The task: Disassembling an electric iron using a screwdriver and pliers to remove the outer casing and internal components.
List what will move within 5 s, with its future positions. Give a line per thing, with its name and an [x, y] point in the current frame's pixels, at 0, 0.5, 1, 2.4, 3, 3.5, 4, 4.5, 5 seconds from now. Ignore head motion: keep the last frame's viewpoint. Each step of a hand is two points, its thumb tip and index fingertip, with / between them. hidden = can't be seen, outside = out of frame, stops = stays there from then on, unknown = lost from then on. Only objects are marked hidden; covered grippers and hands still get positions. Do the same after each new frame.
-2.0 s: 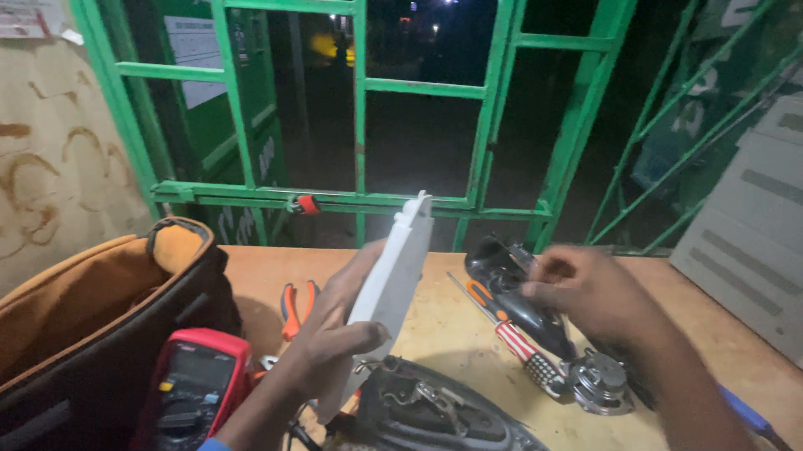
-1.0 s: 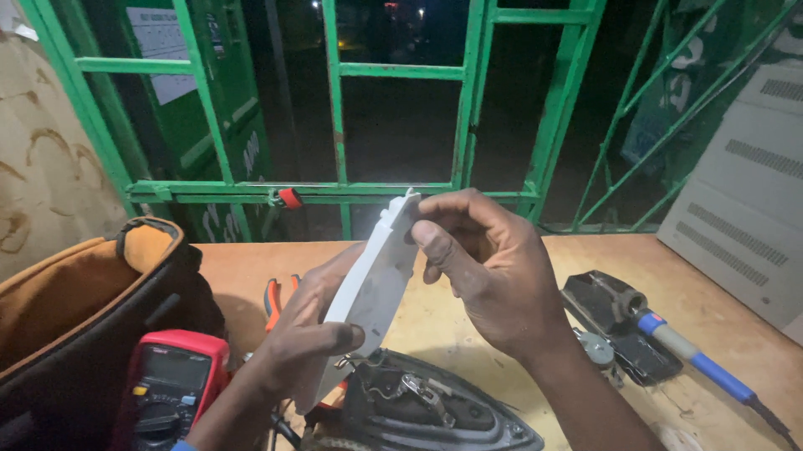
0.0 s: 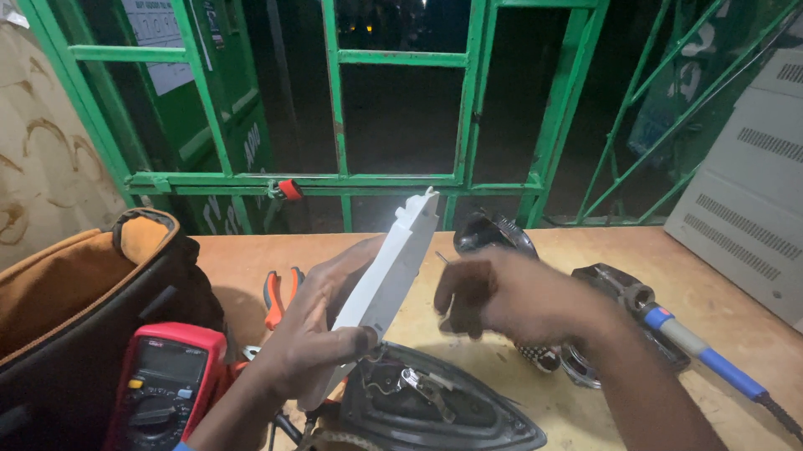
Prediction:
white plastic iron cover: [383, 286] [380, 285] [379, 277] [417, 291] [411, 290] [408, 291] [378, 280] [391, 285] [394, 317]
left hand: [376, 322]/[411, 236] [371, 338]/[405, 239] [380, 326]/[387, 220] [404, 353]/[428, 242] [397, 350]/[425, 246] [393, 350]/[421, 244] [366, 344]/[406, 232] [373, 343]/[416, 246] [421, 255]/[445, 244]
right hand: [480, 319]/[441, 320] [442, 370]/[438, 350] [538, 425]/[539, 423] [596, 308]/[588, 318] [636, 312]/[623, 328] [635, 297]/[627, 311] [454, 250]/[454, 263] [442, 243]/[452, 207] [449, 266]/[443, 253]

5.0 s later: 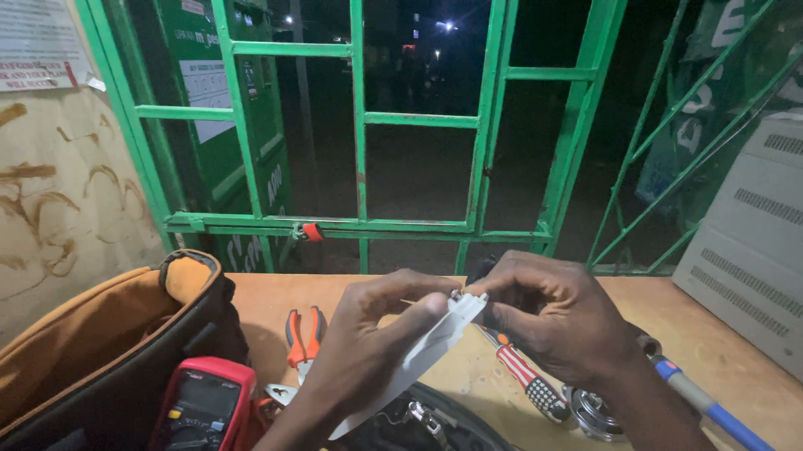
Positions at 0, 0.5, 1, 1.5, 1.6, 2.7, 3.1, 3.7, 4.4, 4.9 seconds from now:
white plastic iron cover: [418, 357] [412, 352] [403, 359] [411, 362] [414, 362] [401, 341] [404, 338] [399, 341] [400, 355] [398, 361]
left hand: [444, 302]/[464, 292] [413, 257]/[418, 283] outside [582, 349]/[572, 338] [599, 377]/[588, 365] [332, 402]/[333, 373] [328, 401]/[330, 375] [337, 406]/[336, 377] [314, 375]/[323, 382] outside
right hand: [467, 312]/[462, 300] [461, 301]/[458, 293] [477, 304]/[473, 302] [493, 311]/[484, 305] [498, 309]/[490, 303] [460, 290]/[467, 300] [463, 286]/[467, 293] [460, 289]/[464, 304] [473, 298]/[464, 304] [482, 310]/[478, 304]

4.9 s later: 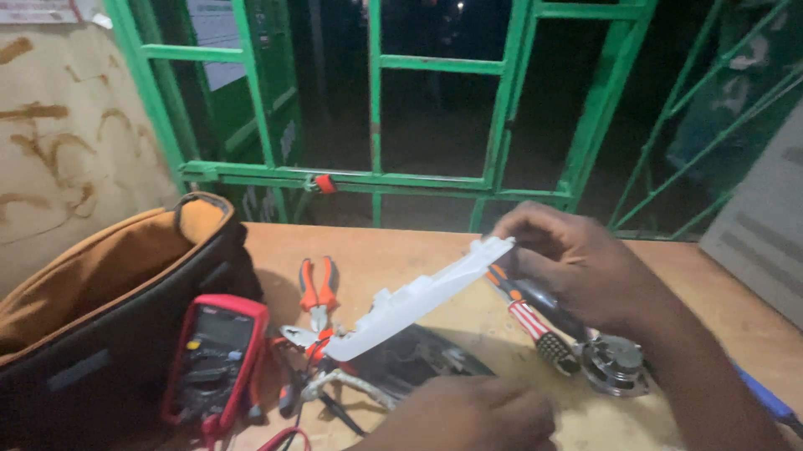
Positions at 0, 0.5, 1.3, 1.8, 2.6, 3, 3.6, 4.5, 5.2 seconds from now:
white plastic iron cover: [412, 304] [420, 300] [416, 291] [419, 287] [450, 329] [448, 320] [450, 303] [442, 241] [445, 239]
dark metal iron soleplate: [420, 363] [420, 363] [420, 363] [420, 363] [420, 363] [420, 363] [420, 363] [466, 360] [451, 358]
red digital multimeter: [216, 361] [216, 361] [216, 361] [237, 338] [236, 334] [236, 334] [231, 345] [248, 344] [248, 344]
left hand: [540, 442]/[531, 428] [600, 311]/[596, 302] [367, 275]/[375, 280] [383, 279]/[407, 291] [400, 296]/[408, 294] [399, 285]/[408, 294] [389, 255]/[395, 262] [480, 308]/[481, 312] [455, 286]/[445, 290]
right hand: [500, 257]/[495, 251] [505, 263]/[503, 254] [490, 245]/[489, 238] [440, 294]/[446, 253] [427, 387]/[425, 363] [415, 330]/[411, 320] [437, 297]/[441, 304] [480, 288]/[481, 313] [633, 335]/[629, 339]

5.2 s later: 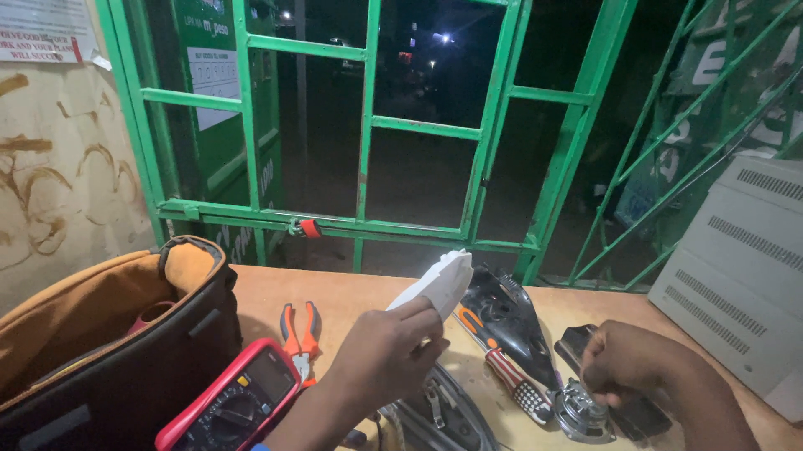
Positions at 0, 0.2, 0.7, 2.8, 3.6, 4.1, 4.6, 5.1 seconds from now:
white plastic iron cover: [429, 294] [428, 307] [404, 283] [461, 339] [491, 356] [498, 363] [501, 367] [505, 366]
dark metal iron soleplate: [439, 416] [439, 416] [421, 399] [440, 417] stops
braided power cord: [389, 426] [389, 426] [389, 426] [389, 426] [389, 426] [395, 392] [388, 400] [386, 409]
left hand: [438, 339]/[429, 343] [415, 310]/[384, 319] [384, 268]/[378, 299] unknown
right hand: [595, 385]/[592, 390] [595, 372]/[594, 383] [427, 385]/[448, 354] [483, 336]/[460, 317] [491, 344]/[478, 323] [497, 352]/[479, 331] [497, 356]/[478, 334] [505, 360]/[482, 336]

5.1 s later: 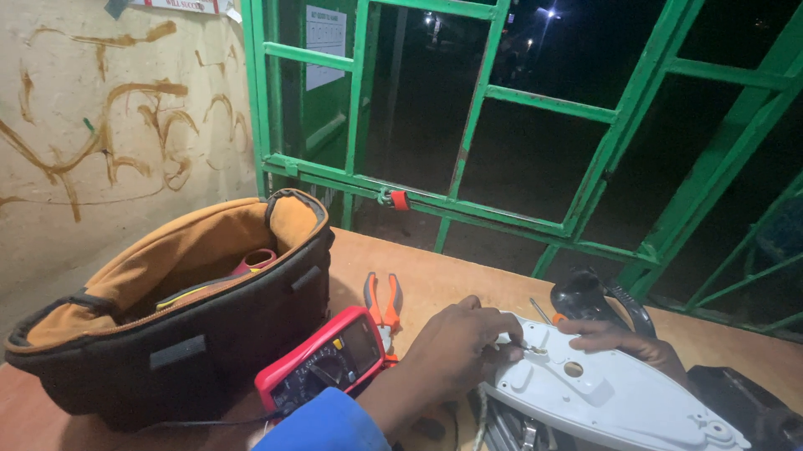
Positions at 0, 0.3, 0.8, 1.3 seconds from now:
white plastic iron cover: [609, 391] [605, 391] [598, 390] [556, 323]
left hand: [514, 352]/[513, 345] [515, 350]/[501, 349] [488, 333]/[486, 325] [455, 305]/[460, 304]
right hand: [607, 383]/[578, 349] [598, 378]/[572, 348] [592, 360]/[567, 338] [583, 339]/[558, 319]

